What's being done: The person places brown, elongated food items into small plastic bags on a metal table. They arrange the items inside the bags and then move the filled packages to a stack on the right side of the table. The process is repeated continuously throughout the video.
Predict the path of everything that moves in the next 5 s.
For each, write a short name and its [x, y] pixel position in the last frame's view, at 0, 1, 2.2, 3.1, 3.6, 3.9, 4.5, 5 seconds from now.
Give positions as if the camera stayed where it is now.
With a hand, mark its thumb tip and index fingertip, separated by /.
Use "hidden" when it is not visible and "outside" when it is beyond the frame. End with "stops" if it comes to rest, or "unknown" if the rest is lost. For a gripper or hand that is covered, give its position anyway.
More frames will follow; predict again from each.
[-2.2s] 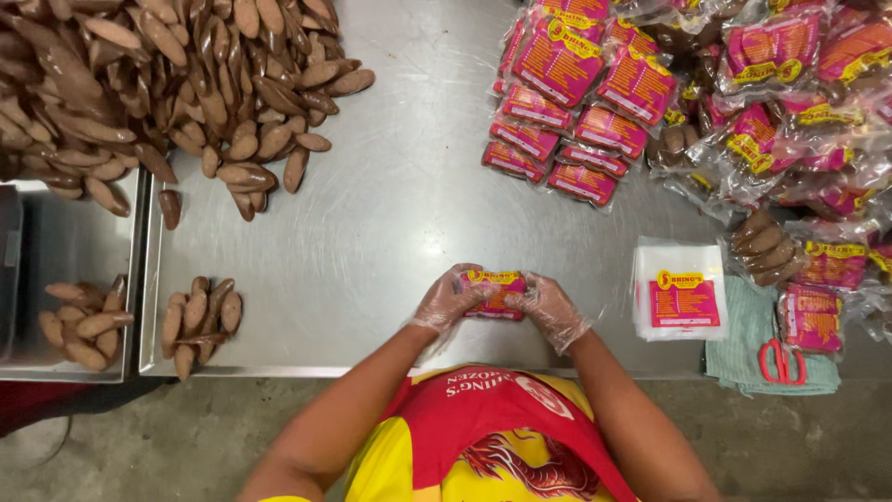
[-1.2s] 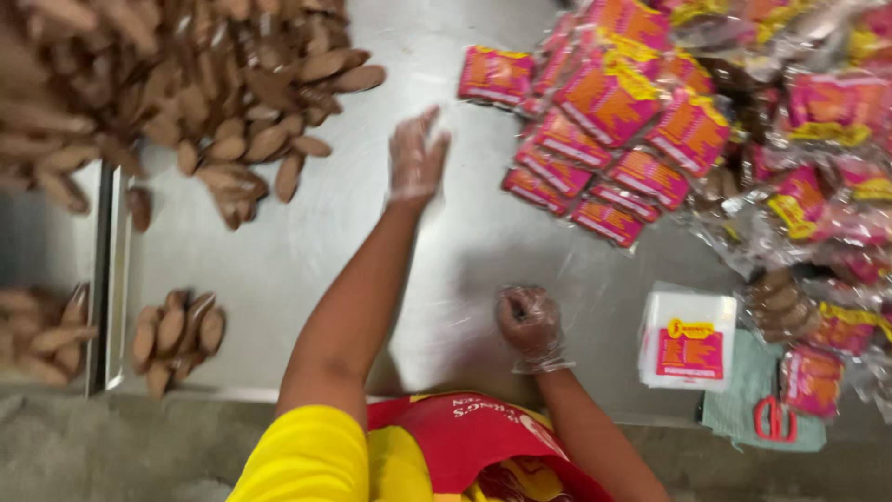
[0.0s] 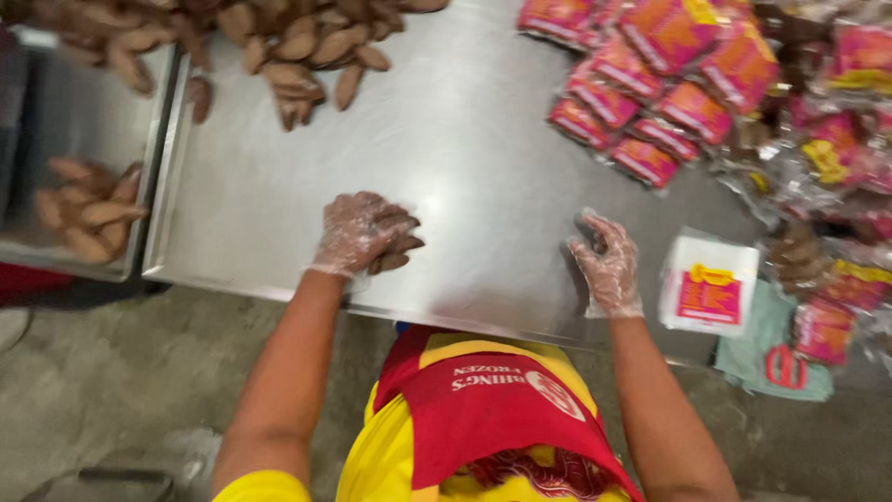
small bunch of brown sausage pieces: [382, 234] [417, 248] stops
clear plastic bag with pink label: [709, 284] [719, 299] [551, 209] [529, 228] [526, 226] [523, 227] [530, 226] [522, 221]
brown sausage piece: hidden hidden hidden [470, 277] [497, 249] hidden hidden hidden
left hand: [406, 238]/[406, 215] [694, 293]/[691, 283] [520, 220]/[518, 224] [481, 276]/[473, 290] [499, 269]/[501, 272] [496, 247]/[489, 243] [454, 230]/[469, 235] [518, 277]/[515, 282]
right hand: [576, 249]/[588, 224] [776, 317]/[770, 317] [570, 254]/[562, 247] [511, 253]/[503, 235] [511, 262]/[498, 241] [510, 252]/[500, 239] [530, 250]/[523, 224] [527, 252]/[515, 225]

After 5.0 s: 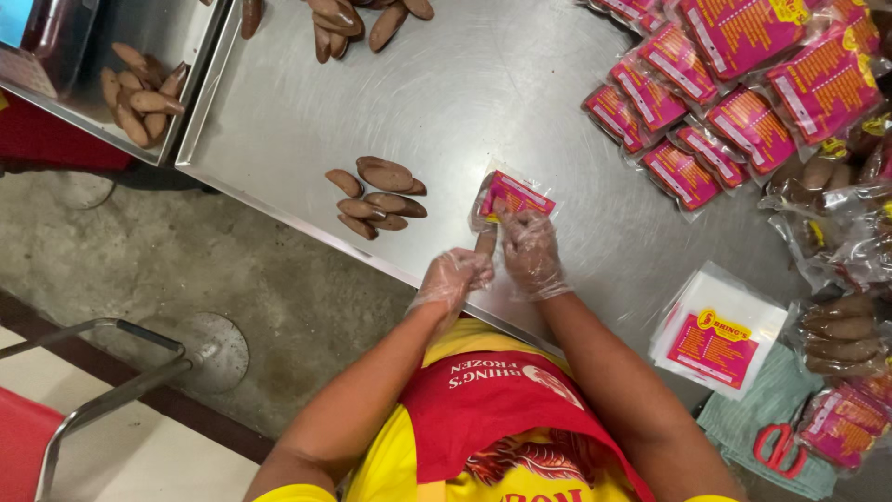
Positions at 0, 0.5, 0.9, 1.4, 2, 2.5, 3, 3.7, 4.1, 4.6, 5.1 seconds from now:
brown sausage piece: hidden hidden [397, 168] [491, 251] hidden hidden hidden hidden hidden hidden hidden
brown sausage piece: hidden hidden hidden [387, 170] [387, 170] [409, 173] [489, 250] hidden hidden hidden hidden
brown sausage piece: hidden hidden hidden [406, 185] [406, 185] [406, 185] [406, 185] [409, 189] [454, 202] hidden hidden
left hand: [485, 259]/[483, 263] [406, 191]/[412, 193] [383, 155]/[416, 160] [478, 267]/[481, 249] [449, 231]/[456, 227] [407, 172]/[419, 167] [482, 262]/[480, 259] [421, 205]/[414, 211] [442, 234]/[448, 196] [495, 242]/[495, 235] [410, 208]/[406, 214]
right hand: [505, 237]/[496, 205] [516, 240]/[496, 209] [518, 244]/[519, 210] [515, 254]/[515, 211] [531, 266]/[536, 224] [528, 238]/[517, 218] [489, 207]/[469, 198] [500, 194]/[503, 172] [514, 243]/[511, 209] [509, 240]/[504, 221] [500, 245]/[507, 218]

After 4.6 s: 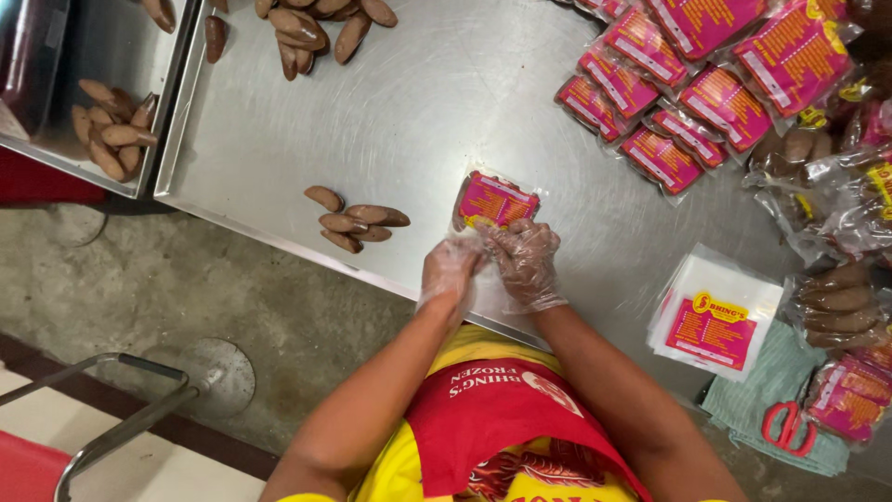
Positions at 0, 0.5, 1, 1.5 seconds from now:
brown sausage piece: [323, 198] [323, 198] [377, 187] [461, 253]
left hand: [477, 248]/[478, 240] [383, 226]/[383, 230] [389, 209]/[382, 201] [460, 250]/[464, 254]
right hand: [490, 245]/[482, 227] [481, 252]/[485, 224] [480, 241]/[473, 221] [470, 236]/[465, 222]

